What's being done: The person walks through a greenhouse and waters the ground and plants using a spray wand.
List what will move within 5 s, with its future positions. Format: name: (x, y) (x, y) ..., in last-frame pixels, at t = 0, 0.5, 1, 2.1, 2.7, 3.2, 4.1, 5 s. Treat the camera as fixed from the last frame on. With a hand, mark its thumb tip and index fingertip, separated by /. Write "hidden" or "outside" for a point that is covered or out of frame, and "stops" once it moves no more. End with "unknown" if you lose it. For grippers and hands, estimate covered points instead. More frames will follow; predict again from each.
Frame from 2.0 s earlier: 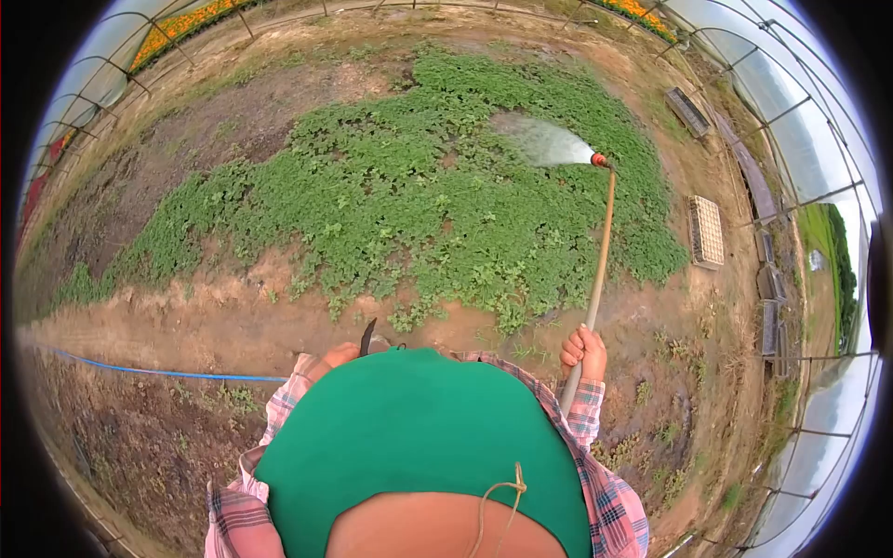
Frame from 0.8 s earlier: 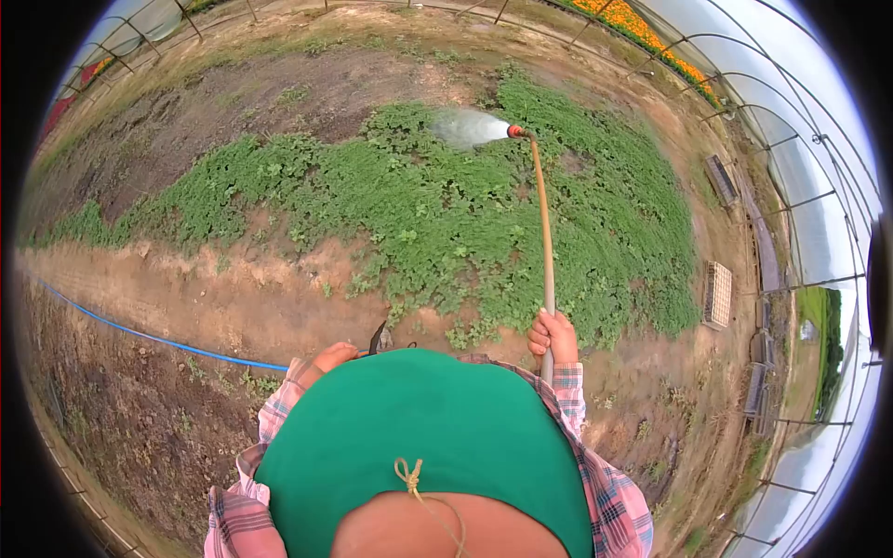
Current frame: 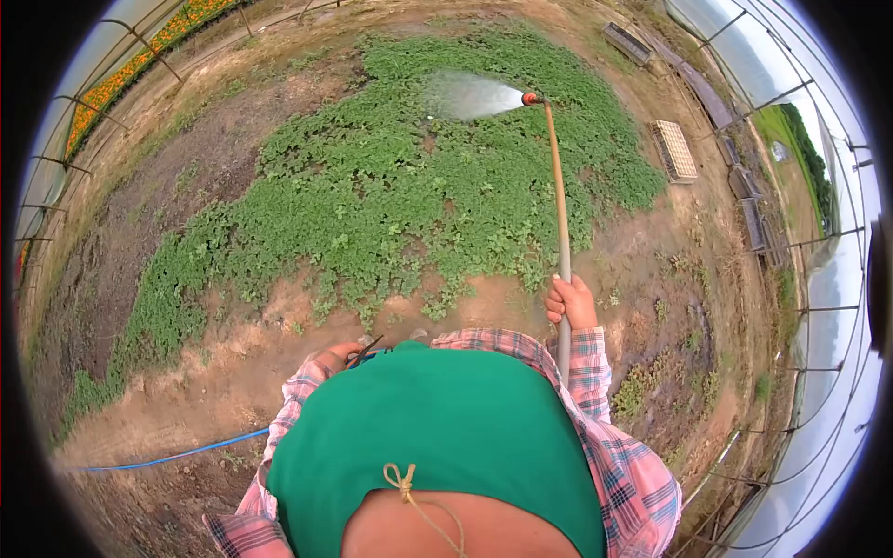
spray wand with red nozzle: (561, 209) (573, 267) (603, 324) (450, 401) (449, 468) (272, 427) (295, 444) (310, 421)
blue hose: (195, 451) (380, 340) (308, 333) (276, 375) (239, 394) (173, 382) stops
black glasses: (364, 353) (384, 343) (322, 335) (234, 362) (221, 412) (148, 390) (155, 398) (166, 392)
left hand: (360, 357)/(365, 356) (361, 325)/(365, 336) (290, 318)/(293, 325) (240, 364)/(246, 373) (206, 389)/(211, 396) (150, 377)/(151, 384) (142, 384)/(145, 391) (149, 380)/(152, 384)
right hand: (556, 277)/(561, 282) (559, 329)/(562, 335) (569, 361)/(571, 368) (410, 460)/(417, 464) (415, 488)/(422, 494) (253, 473)/(260, 479) (279, 472)/(287, 479) (299, 459)/(304, 465)

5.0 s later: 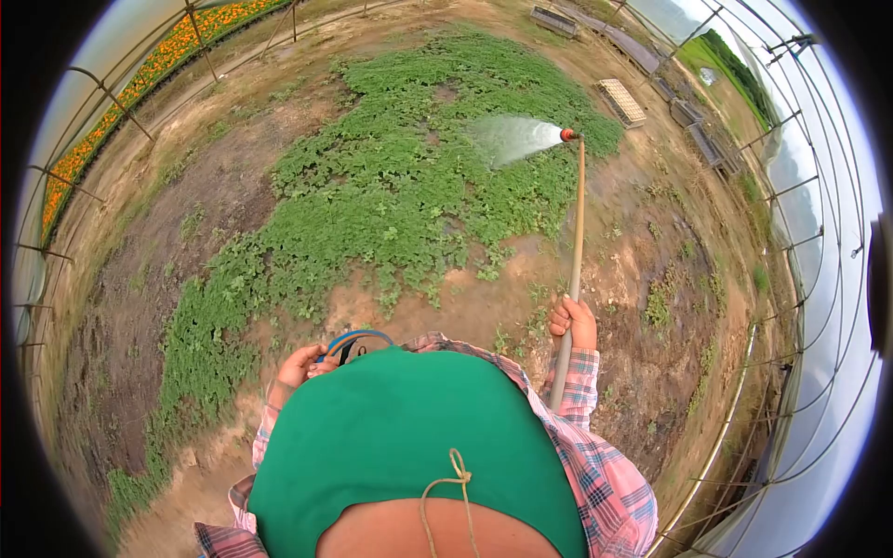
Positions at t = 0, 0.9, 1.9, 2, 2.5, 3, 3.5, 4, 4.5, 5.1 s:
spray wand with red nozzle: (579, 244) (454, 214) (401, 185) (392, 185) (461, 163) (401, 239) (297, 350) (425, 327) (443, 345) (525, 342)
blue hose: (349, 335) (343, 338) (327, 358) (330, 356) (335, 359) (288, 412) (261, 445) (291, 438) (353, 434) (375, 435)
black glasses: (347, 350) (327, 358) (331, 379) (333, 384) (341, 388) (290, 436) (243, 482) (279, 478) (355, 482) (368, 492)
left hand: (315, 347)/(323, 349) (311, 355)/(319, 363) (305, 378)/(314, 378) (309, 381)/(319, 381) (313, 389)/(324, 390) (268, 439)/(275, 441) (241, 472)/(246, 473) (273, 476)/(285, 482) (331, 476)/(339, 477) (349, 480)/(357, 480)
right hand: (568, 296)/(571, 303) (483, 273)/(483, 281) (445, 245)/(448, 249) (440, 247)/(442, 250) (486, 217)/(486, 220) (428, 301)/(433, 306) (346, 410)/(349, 417) (444, 386)/(451, 388) (474, 400)/(481, 404) (532, 389)/(536, 392)

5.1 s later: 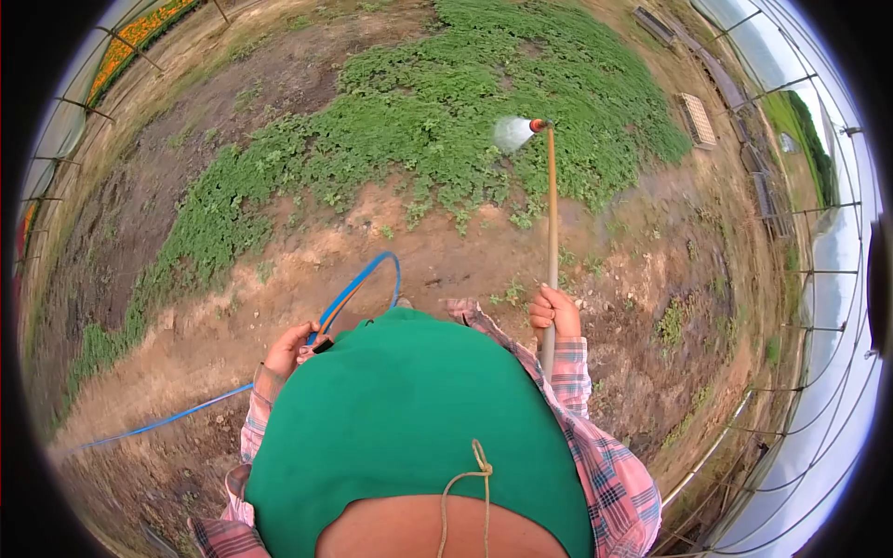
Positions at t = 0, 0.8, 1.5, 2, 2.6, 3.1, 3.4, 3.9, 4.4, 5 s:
spray wand with red nozzle: (553, 230) (396, 237) (448, 268) (382, 303) (446, 330) (350, 286) (290, 283) (244, 309) (347, 264) (308, 257)
blue hose: (357, 279) (294, 309) (257, 327) (256, 336) (244, 342) (215, 364) (210, 392) (246, 411) (271, 386) (277, 390)
black glasses: (322, 345) (285, 331) (249, 358) (252, 367) (239, 374) (209, 398) (214, 416) (254, 440) (279, 407) (285, 410)
left hand: (307, 322)/(315, 326) (230, 356)/(241, 360) (209, 363)/(215, 367) (208, 370)/(215, 373) (203, 375)/(211, 379) (188, 410)/(194, 412) (201, 457)/(204, 455) (247, 485)/(249, 479) (260, 451)/(267, 447) (264, 452)/(270, 450)
right hand: (545, 286)/(549, 292) (422, 325)/(432, 339) (440, 358)/(444, 373) (401, 388)/(396, 392) (431, 399)/(436, 408) (380, 386)/(375, 376) (349, 350)/(348, 350) (315, 343)/(316, 350) (416, 324)/(413, 324) (382, 319)/(382, 324)

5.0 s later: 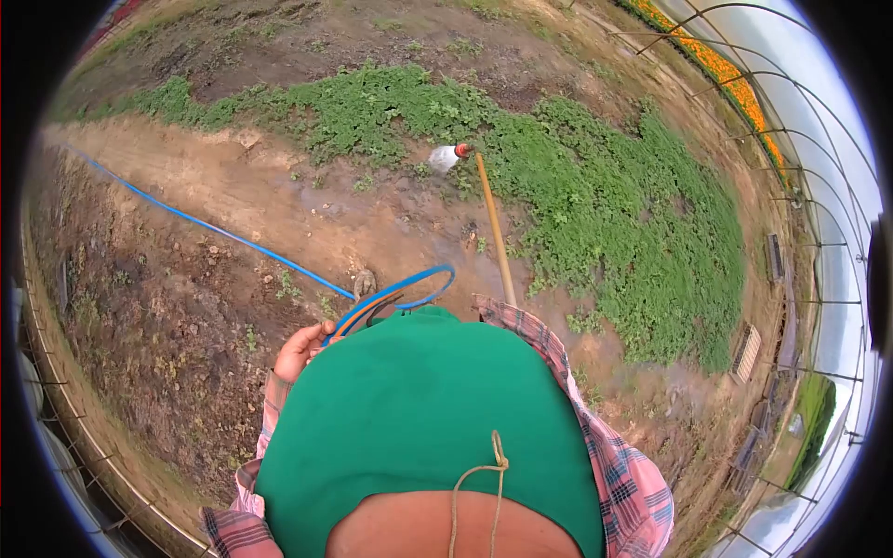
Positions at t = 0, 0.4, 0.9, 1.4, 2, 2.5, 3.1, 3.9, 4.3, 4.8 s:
spray wand with red nozzle: (494, 220) (498, 215) (577, 241) (537, 207) (599, 234) (534, 167) (555, 177) (503, 150) (487, 156) (449, 148)
blue hose: (391, 289) (399, 292) (408, 291) (407, 294) (401, 290) (389, 295) (385, 301) (372, 312) (366, 316) (359, 318)
black glasses: (380, 310) (391, 313) (393, 312) (396, 311) (385, 309) (386, 310) (380, 315) (375, 322) (371, 327) (365, 325)
left hand: (316, 325)/(328, 328) (323, 327)/(336, 331) (334, 319)/(347, 323) (333, 319)/(346, 324) (331, 312)/(347, 314) (324, 320)/(340, 322) (325, 329)/(342, 331) (320, 340)/(335, 341) (314, 344)/(331, 344) (310, 347)/(326, 346)
right hand: (506, 311)/(500, 315) (509, 308)/(515, 317) (561, 316)/(568, 328) (540, 305)/(546, 315) (580, 302)/(583, 306) (543, 270)/(545, 274) (556, 262)/(560, 272) (527, 255)/(532, 263) (514, 254)/(521, 263) (491, 250)/(494, 253)

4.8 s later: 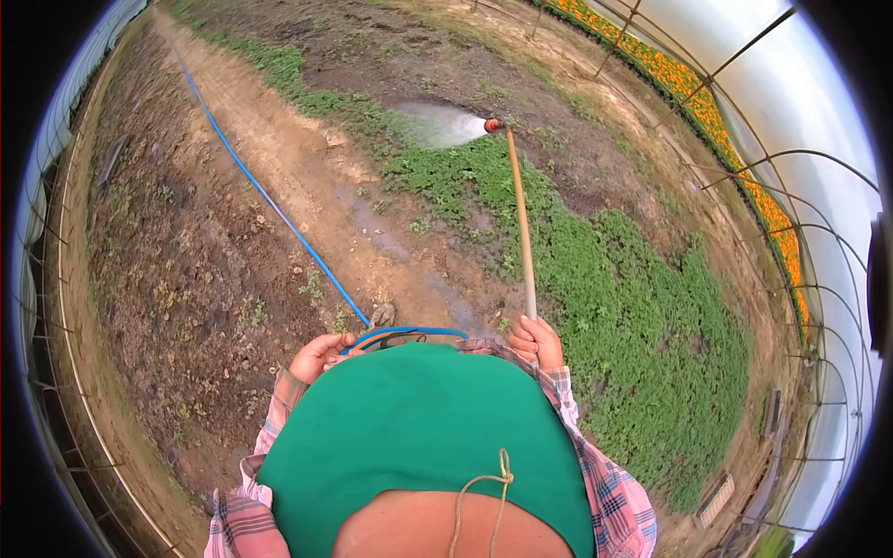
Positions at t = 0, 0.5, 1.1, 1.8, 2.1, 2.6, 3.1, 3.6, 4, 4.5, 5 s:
spray wand with red nozzle: (523, 220) (513, 248) (478, 228) (393, 114) (361, 86) (364, 70) (356, 54) (336, 33) (327, 16) (283, 33) (256, 14)
blue hose: (391, 331) (392, 335) (382, 342) (304, 242) (269, 181) (260, 159) (245, 153) (258, 109) (254, 93) (216, 79) (199, 81)
black glasses: (393, 339) (393, 346) (388, 351) (333, 234) (282, 174) (251, 166) (258, 146) (268, 103) (262, 87) (223, 79) (200, 83)
left hand: (336, 335)/(351, 341) (338, 342)/(352, 347) (334, 352)/(347, 356) (285, 240)/(297, 242) (248, 184)/(256, 184) (221, 181)/(227, 180) (225, 160)/(231, 160) (242, 114)/(249, 112) (239, 96)/(247, 94) (205, 90)/(210, 88) (187, 91)/(192, 89)
right hand: (526, 318)/(528, 321) (517, 330)/(525, 341) (489, 321)/(497, 325) (412, 187)/(418, 189) (374, 143)/(381, 145) (370, 116)/(377, 118) (366, 102)/(376, 101) (350, 63)/(355, 65) (340, 44)/(344, 44) (289, 51)/(296, 51) (262, 33)/(265, 32)

